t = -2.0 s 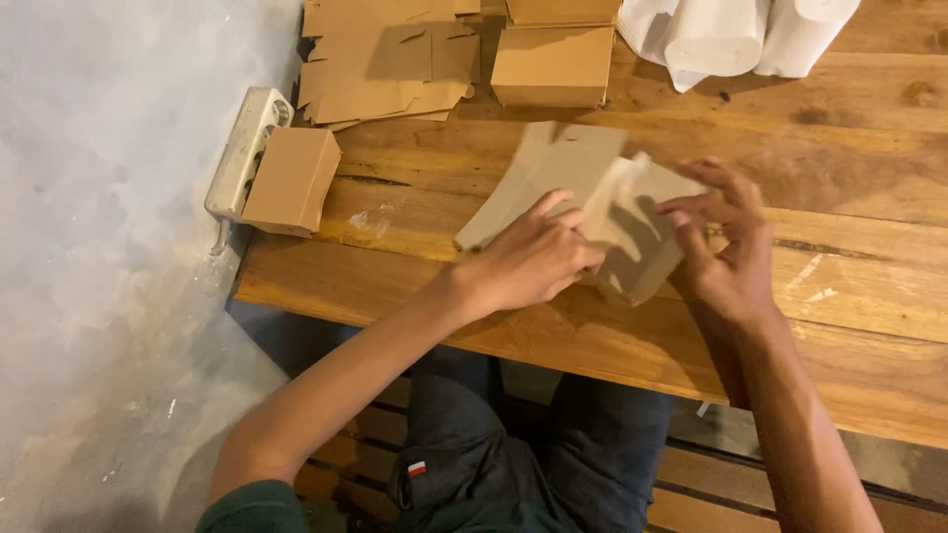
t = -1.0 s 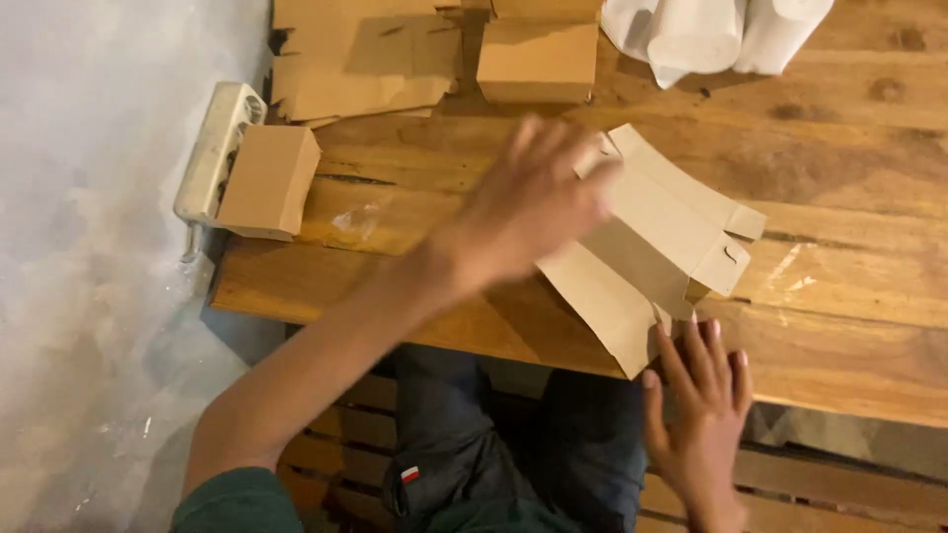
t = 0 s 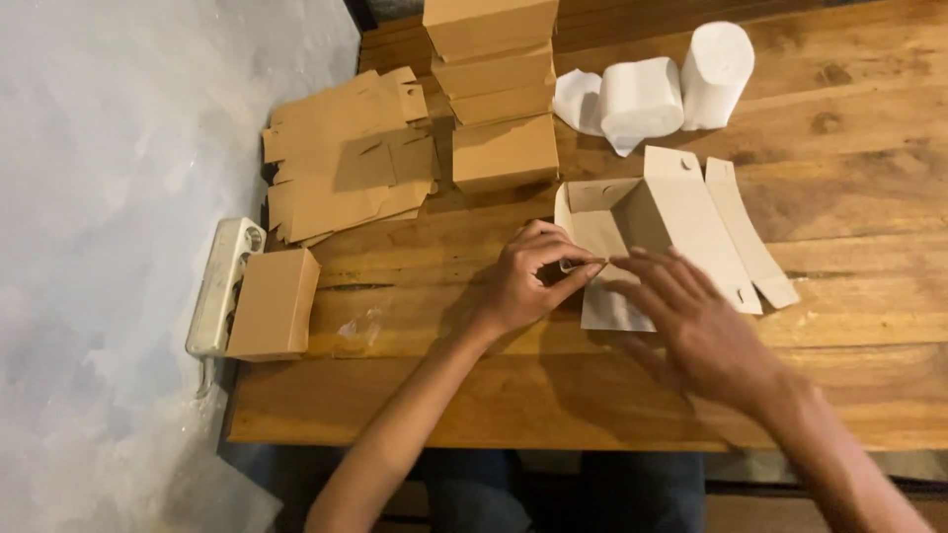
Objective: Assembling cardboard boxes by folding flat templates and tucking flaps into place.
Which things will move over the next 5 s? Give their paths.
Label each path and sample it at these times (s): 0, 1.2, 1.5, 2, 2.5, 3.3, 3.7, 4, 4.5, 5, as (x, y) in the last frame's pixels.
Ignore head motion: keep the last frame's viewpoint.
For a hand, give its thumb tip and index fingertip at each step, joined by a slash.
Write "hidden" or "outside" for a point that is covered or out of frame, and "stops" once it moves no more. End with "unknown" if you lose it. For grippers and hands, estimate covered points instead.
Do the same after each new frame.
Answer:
brown cardboard folding box: (659, 237) (614, 205) (619, 206) (618, 203) (622, 204) (592, 205) (594, 205) (596, 206) (607, 218) (613, 213)
left hand: (599, 272)/(597, 263) (568, 262)/(570, 247) (571, 266)/(556, 270) (574, 269)/(560, 272) (566, 278)/(548, 282) (553, 254)/(558, 240) (578, 275)/(573, 267) (564, 253)/(558, 268) (576, 272)/(579, 264) (581, 273)/(584, 266)
right hand: (609, 346)/(602, 279) (588, 248)/(590, 263) (588, 250)/(593, 266) (582, 256)/(583, 266) (582, 265)/(577, 270) (661, 232)/(627, 215) (627, 251)/(616, 240) (635, 230)/(631, 227) (615, 262)/(605, 245) (606, 273)/(615, 268)

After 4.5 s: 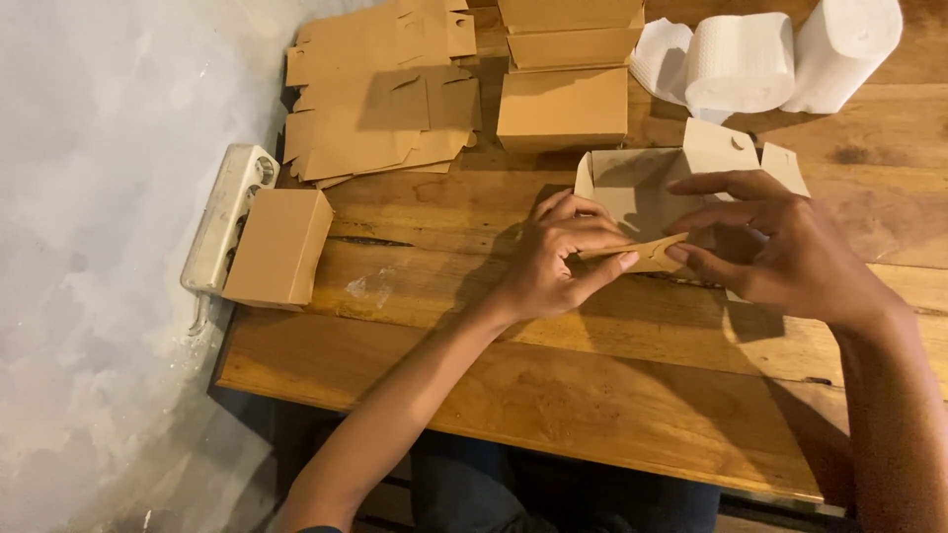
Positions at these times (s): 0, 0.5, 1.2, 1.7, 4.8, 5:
brown cardboard folding box: (681, 204) (689, 200) (697, 202) (690, 204) (611, 242) (619, 237)
left hand: (631, 265)/(634, 255) (636, 267)/(638, 257) (639, 277)/(644, 264) (637, 280)/(638, 263) (542, 206)/(544, 200) (550, 201)/(548, 194)
right hand: (681, 261)/(670, 237) (665, 271)/(677, 266) (659, 283)/(657, 269) (670, 286)/(646, 269) unknown

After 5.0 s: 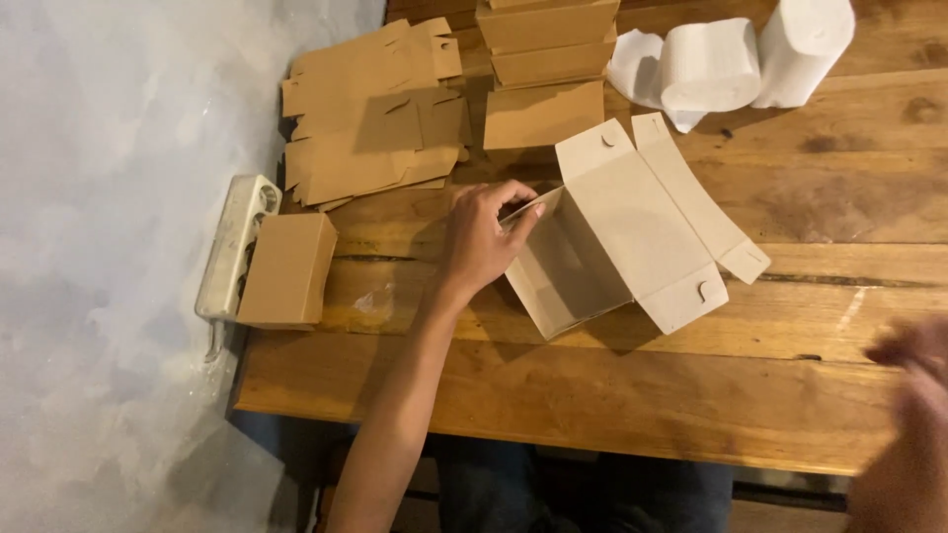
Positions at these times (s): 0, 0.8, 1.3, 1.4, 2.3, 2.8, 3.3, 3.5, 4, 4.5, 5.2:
brown cardboard folding box: (610, 237) (601, 274) (598, 253) (604, 255) (606, 255) (604, 255) (605, 247) (609, 249) (626, 237) (632, 236) (667, 251)
left hand: (542, 208)/(540, 202) (582, 290)/(586, 284) (647, 314)/(656, 297) (642, 314)/(652, 304) (662, 315)/(658, 306) (665, 315)/(660, 302) (659, 314)/(653, 305) (659, 324)/(650, 308) (656, 308)/(640, 301) (656, 311)/(639, 305) (547, 221)/(534, 170)

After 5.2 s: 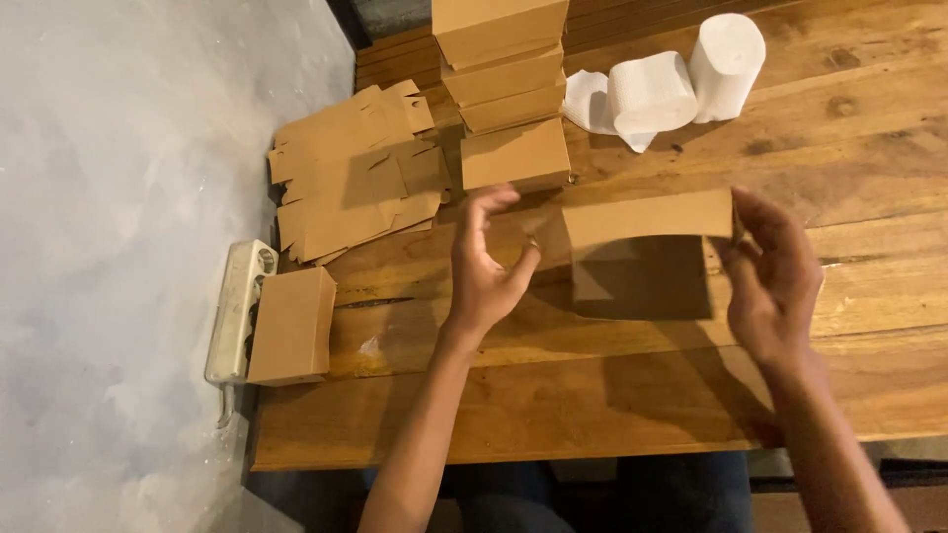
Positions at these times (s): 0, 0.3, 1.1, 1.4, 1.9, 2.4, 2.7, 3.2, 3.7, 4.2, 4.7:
brown cardboard folding box: (644, 255) (658, 217) (645, 200) (649, 199) (648, 204) (650, 207) (652, 208) (654, 215) (658, 216) (661, 223) (663, 223)
left hand: (532, 242)/(514, 199) (561, 244)/(560, 233) (569, 241)/(572, 230) (586, 247)/(575, 235) (584, 245)/(576, 238) (577, 241)/(570, 239) (577, 241)/(572, 238) (579, 244)/(572, 240) (591, 257)/(565, 234) (583, 249)/(583, 241) (580, 251)/(581, 253)
right hand: (726, 237)/(736, 197) (721, 165)/(698, 113) (623, 223)/(630, 227) (616, 226)/(625, 222) (599, 243)/(607, 233) (597, 247)/(607, 239) (596, 246)/(608, 240) (601, 244)/(604, 237) (610, 239)/(617, 237) stops

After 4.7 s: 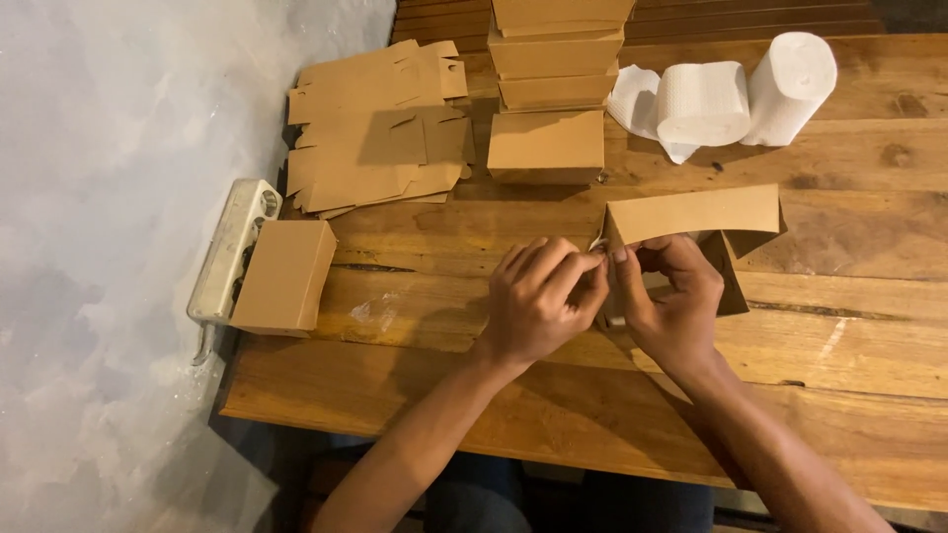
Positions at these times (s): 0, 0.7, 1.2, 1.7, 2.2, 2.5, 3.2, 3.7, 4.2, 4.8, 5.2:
brown cardboard folding box: (692, 247) (694, 261) (688, 262) (686, 263) (667, 251) (685, 255) (678, 262) (581, 251) (583, 250) (567, 259) (569, 258)
left hand: (597, 260)/(599, 263) (599, 261)/(593, 268) (595, 260)/(590, 272) (600, 262)/(586, 261) (587, 247)/(578, 242) (597, 255)/(594, 240) (597, 255)/(587, 232) (510, 203)/(508, 197) (521, 207)/(515, 202) (503, 198)/(494, 191) (512, 200)/(500, 196)
right hand: (626, 247)/(632, 254) (620, 262)/(619, 253) (622, 262)/(622, 255) (624, 266)/(623, 261) (591, 269)/(604, 253) (603, 258)/(617, 251) (611, 270)/(599, 255) (663, 277)/(650, 265) (637, 257)/(657, 181) (616, 271)/(631, 197) (619, 267)/(634, 206)

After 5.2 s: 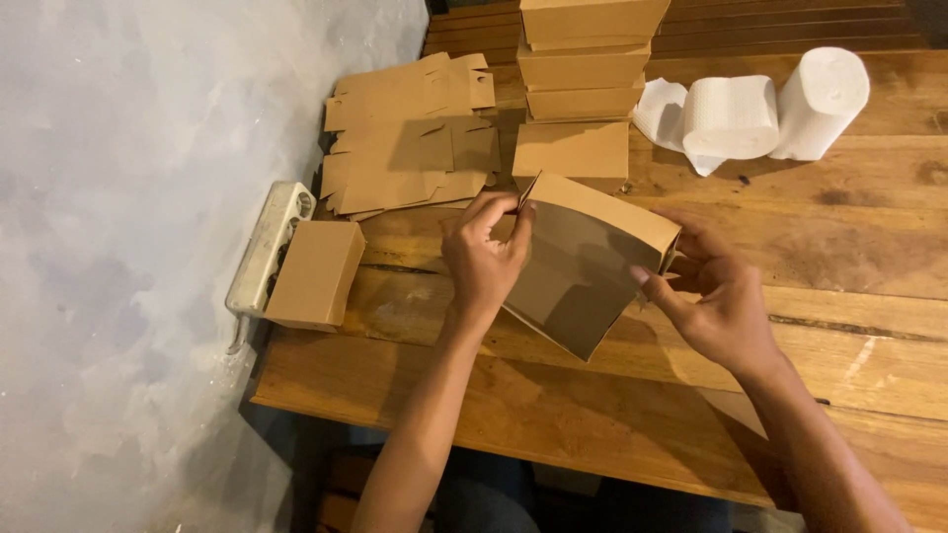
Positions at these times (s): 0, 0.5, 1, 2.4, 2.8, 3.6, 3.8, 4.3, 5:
brown cardboard folding box: (590, 264) (653, 210) (671, 195) (608, 234) (599, 236) (604, 259) (611, 267) (589, 252) (565, 135)
left hand: (535, 206)/(524, 202) (624, 336)/(541, 187) (642, 303)/(561, 195) (627, 291)/(582, 215) (627, 296)/(546, 216) (604, 270)/(599, 200) (604, 258)/(608, 215) (576, 240)/(563, 183) (529, 211)/(510, 166)
right hand: (639, 274)/(655, 215) (726, 213)/(744, 184) (734, 215)/(764, 184) (645, 294)/(649, 233) (644, 301)/(644, 236) (589, 314)/(618, 228) (591, 307)/(606, 234) (605, 308)/(598, 230) (595, 176)/(576, 126)

